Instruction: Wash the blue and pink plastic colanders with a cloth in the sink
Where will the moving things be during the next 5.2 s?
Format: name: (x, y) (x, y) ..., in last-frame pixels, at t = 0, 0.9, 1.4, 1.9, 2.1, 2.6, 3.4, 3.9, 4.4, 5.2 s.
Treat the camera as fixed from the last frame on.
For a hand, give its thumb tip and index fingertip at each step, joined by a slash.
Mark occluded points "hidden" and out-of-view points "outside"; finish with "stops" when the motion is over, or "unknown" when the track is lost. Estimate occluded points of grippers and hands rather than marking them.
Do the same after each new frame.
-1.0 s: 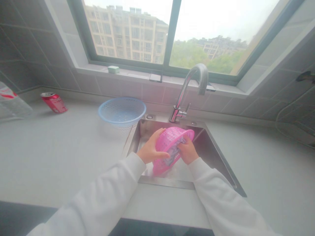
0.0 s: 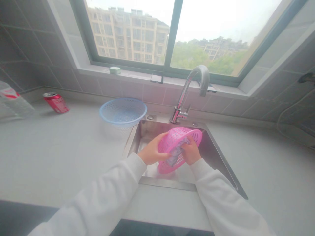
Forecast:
striped cloth: (177, 153) (172, 159) (170, 162) (169, 165) (178, 149) (177, 150) (170, 164) (168, 157) (170, 152) (168, 162)
left hand: (171, 156)/(168, 134) (172, 158)/(168, 134) (171, 156)/(169, 134) (170, 154)/(168, 134) (171, 155)/(168, 133) (170, 155)/(168, 133) (169, 153)/(168, 135) (168, 148)/(166, 132) stops
right hand: (176, 144)/(177, 138) (171, 149)/(170, 142) (169, 152)/(167, 148) (167, 155)/(167, 151) (181, 138)/(184, 134) (181, 139)/(183, 135) (169, 152)/(167, 147) (167, 153)/(166, 147) (170, 148)/(170, 142) (167, 157)/(162, 152)

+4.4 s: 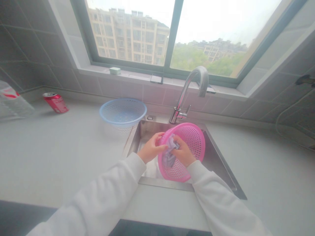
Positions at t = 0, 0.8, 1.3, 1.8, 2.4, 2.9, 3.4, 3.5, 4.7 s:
pink plastic colander: (182, 151) (179, 146) (178, 140) (176, 138) (179, 144) (181, 146) (178, 143) (182, 142) (185, 148)
striped cloth: (170, 152) (168, 163) (168, 161) (172, 157) (175, 159) (177, 158) (178, 157) (181, 158) (175, 161)
left hand: (168, 147)/(166, 134) (168, 148)/(165, 132) (168, 150)/(165, 131) (167, 149)/(164, 130) (171, 157)/(170, 136) (169, 155)/(169, 136) (171, 158)/(169, 134) (171, 162)/(172, 135) (168, 155)/(172, 137)
right hand: (169, 148)/(169, 143) (167, 158)/(162, 153) (167, 154)/(164, 148) (173, 150)/(168, 144) (178, 141)/(175, 136) unknown

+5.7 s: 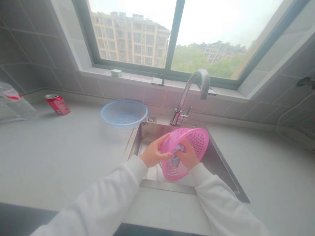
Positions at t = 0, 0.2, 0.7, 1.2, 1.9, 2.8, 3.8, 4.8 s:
pink plastic colander: (184, 151) (183, 150) (179, 146) (180, 149) (181, 153) (178, 148) (181, 149) (178, 149)
striped cloth: (176, 157) (172, 161) (177, 156) (175, 160) (177, 153) (171, 164) (177, 163) (171, 172)
left hand: (172, 155)/(170, 134) (171, 151)/(167, 132) (176, 169)/(168, 132) unknown
right hand: (177, 149)/(177, 145) (171, 154)/(170, 152) (175, 149)/(173, 139) (172, 153)/(167, 140) (176, 146)/(177, 140) (169, 153)/(167, 147) (170, 151)/(167, 143) (168, 161)/(161, 153)

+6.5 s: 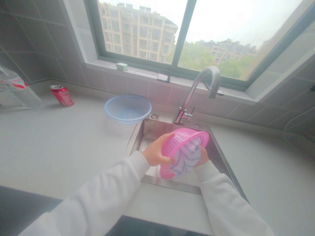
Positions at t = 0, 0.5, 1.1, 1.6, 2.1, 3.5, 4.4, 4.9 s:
striped cloth: hidden hidden (182, 168) (171, 164) (170, 166) (174, 166) (175, 161) (176, 161)
left hand: (174, 161)/(175, 133) (175, 163)/(176, 134) (176, 162)/(175, 133) (172, 148)/(168, 129) (174, 151)/(170, 131) (174, 158)/(174, 134) stops

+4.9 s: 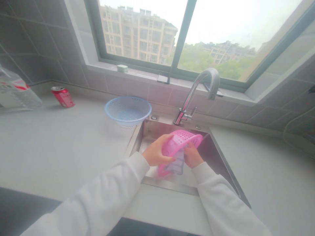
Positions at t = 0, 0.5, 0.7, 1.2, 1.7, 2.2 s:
pink plastic colander: (179, 148) (178, 149) (179, 149) (179, 147) (172, 154) (186, 144)
striped cloth: (176, 162) (176, 160) (171, 168) (173, 164) (171, 165) (170, 166)
left hand: (175, 160)/(175, 135) (174, 160)/(174, 135) (174, 160)/(174, 135) (174, 159)/(174, 135) (175, 159)/(170, 130) (176, 161)/(173, 134)
right hand: (175, 150)/(173, 141) (176, 149)/(172, 141) (174, 155)/(168, 147) (172, 151)/(169, 143) stops

